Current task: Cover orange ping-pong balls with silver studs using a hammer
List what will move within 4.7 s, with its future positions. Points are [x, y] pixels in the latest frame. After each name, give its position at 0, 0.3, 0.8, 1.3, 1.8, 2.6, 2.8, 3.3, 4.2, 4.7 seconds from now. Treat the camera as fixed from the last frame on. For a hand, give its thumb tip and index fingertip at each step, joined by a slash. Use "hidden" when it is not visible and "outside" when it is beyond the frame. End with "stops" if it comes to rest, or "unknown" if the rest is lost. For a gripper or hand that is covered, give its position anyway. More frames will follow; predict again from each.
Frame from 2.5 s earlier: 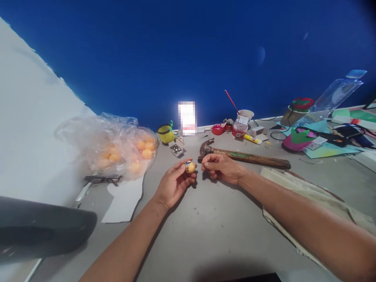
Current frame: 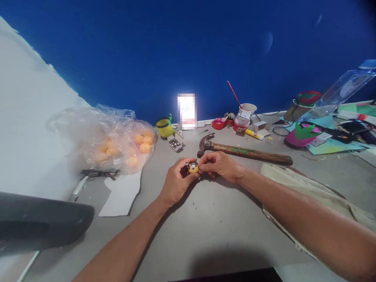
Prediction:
orange ping-pong ball with silver studs: [193, 168] [193, 168] [193, 170] [193, 169] [195, 171] [195, 170] [195, 169] [195, 168] [189, 165] [183, 162]
left hand: [200, 174]/[197, 161] [201, 175]/[198, 163] [201, 174]/[196, 166] [198, 171]/[195, 166] [203, 178]/[196, 167] [203, 176]/[198, 167] [204, 177]/[197, 165] [201, 171]/[202, 161] [197, 169]/[195, 158] [190, 168]/[186, 155]
right hand: [197, 169]/[199, 167] [197, 170]/[199, 168] [197, 171]/[199, 170] [198, 169]/[199, 170] [200, 171]/[202, 171] [198, 175]/[204, 171] [200, 173]/[203, 169] [198, 171]/[203, 168] [216, 152]/[219, 147] [215, 151]/[215, 145]

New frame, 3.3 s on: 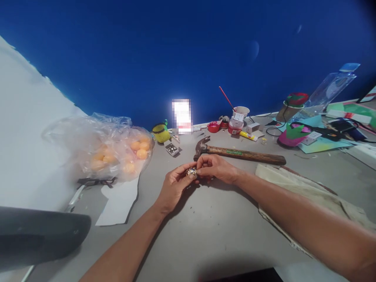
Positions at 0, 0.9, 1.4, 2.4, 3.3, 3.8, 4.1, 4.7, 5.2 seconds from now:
orange ping-pong ball with silver studs: [192, 172] [185, 169] [180, 167] stops
claw hammer with wooden handle: [237, 154] [238, 155] [235, 154] [219, 147] [222, 148] [218, 148] [219, 147] [220, 147] [221, 153]
left hand: [198, 175]/[198, 165] [193, 173]/[191, 162] [187, 172]/[182, 160] [190, 173]/[187, 166] [183, 176]/[185, 165] [190, 173]/[184, 163] [185, 174]/[182, 163] [185, 173]/[181, 160] [189, 173]/[183, 163]
right hand: [194, 175]/[199, 172] [212, 155]/[215, 150] [212, 154]/[211, 149] [205, 152]/[206, 152] [205, 153]/[204, 151] [207, 152]/[208, 154] [205, 151]/[210, 154] [206, 151]/[210, 154] [204, 153]/[204, 154]

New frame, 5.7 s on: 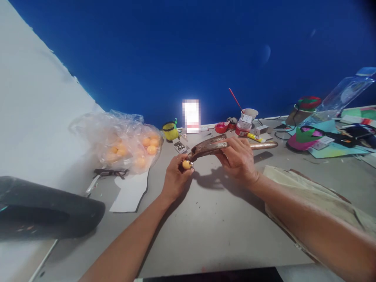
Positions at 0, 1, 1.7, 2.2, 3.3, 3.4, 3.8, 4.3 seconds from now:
claw hammer with wooden handle: [229, 146] [230, 146] [242, 156] stops
left hand: [193, 170]/[191, 160] [192, 170]/[188, 154] [189, 164]/[188, 160] [187, 157]/[187, 166] [184, 156]/[190, 161] [184, 157]/[190, 161] [180, 158]/[190, 158] [186, 164]/[190, 159]
right hand: [213, 150]/[213, 150] [212, 150]/[215, 151] [217, 153]/[214, 148] [218, 154]/[218, 153] [211, 155]/[208, 155] [211, 155]/[208, 155] [201, 154]/[199, 155] [190, 151]/[188, 154]

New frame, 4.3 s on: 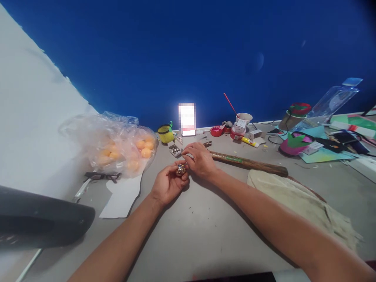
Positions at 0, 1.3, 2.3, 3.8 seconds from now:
orange ping-pong ball with silver studs: [181, 170] [180, 164] [180, 162] [181, 167]
claw hammer with wooden handle: [238, 161] [238, 161] [238, 161] [225, 156]
left hand: [180, 168]/[184, 163] [188, 168]/[182, 159] [185, 164]/[182, 157] [187, 172]/[184, 162]
right hand: [185, 155]/[183, 158] [184, 168]/[178, 162] [186, 165]/[177, 158] [199, 154]/[201, 153]

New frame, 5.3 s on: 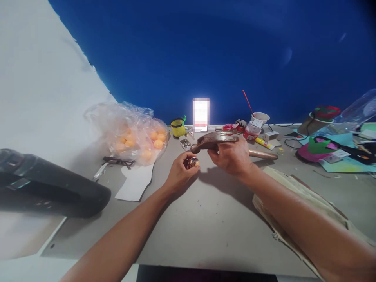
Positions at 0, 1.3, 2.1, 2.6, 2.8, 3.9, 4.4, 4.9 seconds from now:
claw hammer with wooden handle: [232, 149] [234, 147] [239, 156] [246, 154] [251, 161] [249, 164] stops
left hand: [199, 168]/[196, 160] [200, 164]/[193, 152] [201, 166]/[197, 155] [200, 163]/[197, 155] [196, 161]/[195, 156] [195, 162]/[196, 159] stops
right hand: [209, 149]/[212, 147] [211, 148]/[213, 146] [210, 151]/[212, 148] [215, 149]/[215, 145] [216, 151]/[215, 144] [184, 139]/[182, 140] [183, 142]/[183, 142] [185, 145]/[183, 143]

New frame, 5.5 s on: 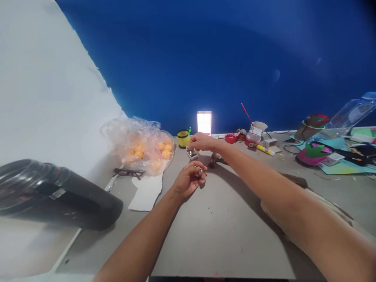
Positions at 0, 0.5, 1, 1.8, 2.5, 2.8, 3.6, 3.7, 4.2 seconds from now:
small silver stud: [188, 148] [203, 166] hidden hidden [204, 165] stops
left hand: [203, 169]/[201, 166] [205, 165]/[201, 171] [204, 165]/[200, 169] [203, 164]/[201, 169] [198, 167]/[200, 158] [206, 166]/[202, 160] [209, 171]/[204, 162] [210, 171]/[203, 163] [210, 171]/[199, 163]
right hand: [191, 149]/[192, 152] [205, 167]/[206, 170] [201, 169]/[202, 168] [201, 166]/[197, 166] [204, 165]/[204, 164] [204, 165]/[205, 164] [205, 166]/[205, 165] [205, 166]/[206, 165] [207, 165]/[209, 165]

